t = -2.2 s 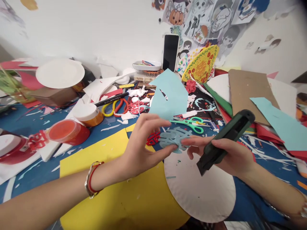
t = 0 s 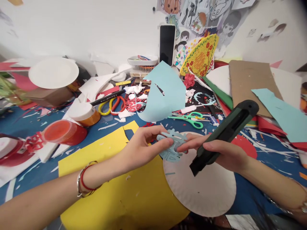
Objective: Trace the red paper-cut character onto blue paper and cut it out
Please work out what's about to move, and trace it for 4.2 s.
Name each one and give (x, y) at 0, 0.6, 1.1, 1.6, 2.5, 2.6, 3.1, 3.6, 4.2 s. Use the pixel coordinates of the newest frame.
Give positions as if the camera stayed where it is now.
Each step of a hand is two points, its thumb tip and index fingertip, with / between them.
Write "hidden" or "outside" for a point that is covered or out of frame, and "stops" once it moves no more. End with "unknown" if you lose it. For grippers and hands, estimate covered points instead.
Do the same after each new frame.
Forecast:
dark green utility knife: (224, 136) (223, 134) (229, 122) (258, 112) (231, 135) (229, 137) (225, 135) stops
light blue paper-cut character: (171, 145) (176, 149) (178, 148) (180, 149) (178, 157) stops
left hand: (174, 141)/(173, 145) (178, 148)/(173, 159) (176, 144)/(171, 153) (171, 146)/(177, 145) (173, 155)/(172, 153) (173, 158)/(171, 160) (171, 163)/(180, 160) stops
right hand: (199, 145)/(181, 150) (187, 145)/(187, 151) (196, 134)/(198, 141) (222, 106)/(218, 107) (195, 144)/(189, 143) (195, 147)/(189, 146) (192, 149)/(188, 146) (193, 154)/(187, 150) (192, 155)/(186, 151)

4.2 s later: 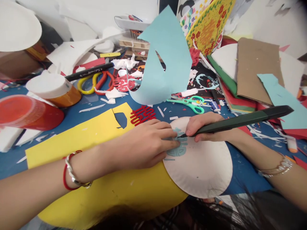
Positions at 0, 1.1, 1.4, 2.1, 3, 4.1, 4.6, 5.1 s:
dark green utility knife: (236, 122) (242, 124) (244, 123) (243, 121) (237, 126) (245, 124) (246, 122) (249, 112)
right hand: (193, 142)/(187, 137) (197, 140)/(191, 137) (200, 139)/(194, 136) (200, 136)/(196, 133) (195, 143)/(188, 138) (199, 141)/(193, 138) (201, 140)/(196, 137) (220, 125)/(207, 124)

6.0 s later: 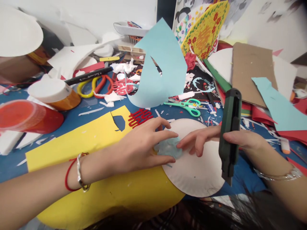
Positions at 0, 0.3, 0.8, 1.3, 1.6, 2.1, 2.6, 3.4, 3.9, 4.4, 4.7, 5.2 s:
dark green utility knife: (230, 135) (230, 128) (231, 120) (239, 130) (239, 135) (238, 135) (240, 132) (236, 150) (233, 147) (240, 122) (242, 108) (224, 109)
light blue paper-cut character: (169, 146) (174, 153) (183, 155) (182, 156) (182, 156) (182, 156) (182, 156) (182, 156) (182, 156) (183, 156) (183, 155) (184, 151)
left hand: (173, 159)/(178, 137) (174, 155)/(181, 144) (173, 161)/(181, 153) (174, 162)/(179, 153) (175, 162)/(179, 151) (175, 161)/(175, 153) (172, 160)/(178, 157) (169, 161)/(175, 160) (169, 161)/(173, 160) (172, 159)/(178, 156) (174, 155)/(179, 153) (175, 157)/(181, 158)
right hand: (228, 141)/(201, 160) (222, 136)/(199, 151) (212, 128)/(194, 138) (190, 141)/(190, 142) (191, 143)/(190, 145) (194, 144)/(192, 146) (196, 143)/(198, 145) (195, 153)/(194, 159) (197, 153)/(197, 157) (209, 129)/(208, 127) (210, 111)/(202, 112) (190, 139)/(208, 134)

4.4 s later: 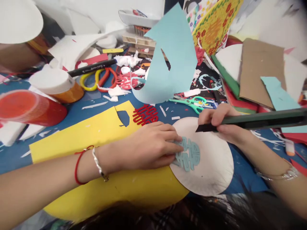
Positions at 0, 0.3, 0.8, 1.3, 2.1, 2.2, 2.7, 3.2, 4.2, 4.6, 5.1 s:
dark green utility knife: (253, 121) (256, 107) (235, 108) (241, 109) (258, 119) (263, 124) (268, 138) (274, 140) (224, 129) (223, 112) (221, 112)
light blue paper-cut character: (187, 153) (189, 153) (190, 149) (188, 150) (187, 147) (187, 148) (187, 148) (186, 148) (179, 152) (186, 140) (195, 147)
left hand: (177, 156)/(183, 153) (180, 152)/(185, 150) (183, 155)/(189, 156) (193, 145)/(186, 147) (189, 136)/(185, 143) (189, 136)/(184, 142) (188, 136)/(183, 143) (191, 143)/(184, 147) (184, 147)/(188, 137) (183, 144)/(187, 126) (179, 143)/(189, 124)
right hand: (218, 128)/(216, 125) (220, 109)/(211, 110) (197, 137)/(215, 132) (191, 140)/(212, 133) (192, 137)/(215, 136) (193, 137)/(215, 137) (190, 139)/(213, 140) (191, 137)/(213, 138) (190, 140)/(200, 138) (193, 134)/(203, 133) (199, 139)/(215, 133)

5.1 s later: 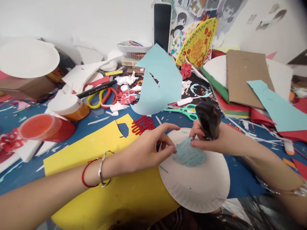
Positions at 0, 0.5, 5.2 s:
dark green utility knife: (208, 118) (200, 119) hidden
left hand: (174, 149)/(181, 131) (172, 154)/(181, 143) unknown
right hand: (192, 144)/(206, 138) (192, 144)/(204, 138) (158, 51)/(156, 45)

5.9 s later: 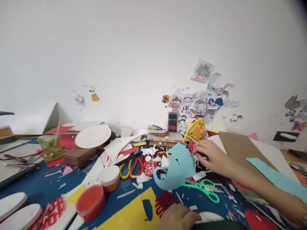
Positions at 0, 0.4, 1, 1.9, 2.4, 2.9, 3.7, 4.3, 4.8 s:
dark green utility knife: hidden (203, 216) (244, 178) (254, 182) (250, 205) (242, 202) (258, 228) outside outside
left hand: outside/(201, 222) (201, 228)/(199, 211) outside outside outside outside outside outside outside
right hand: (196, 155)/(193, 156) (210, 221)/(198, 202) (236, 190)/(230, 171) (233, 192)/(227, 193) (233, 220)/outside (227, 192)/(225, 228) outside outside outside

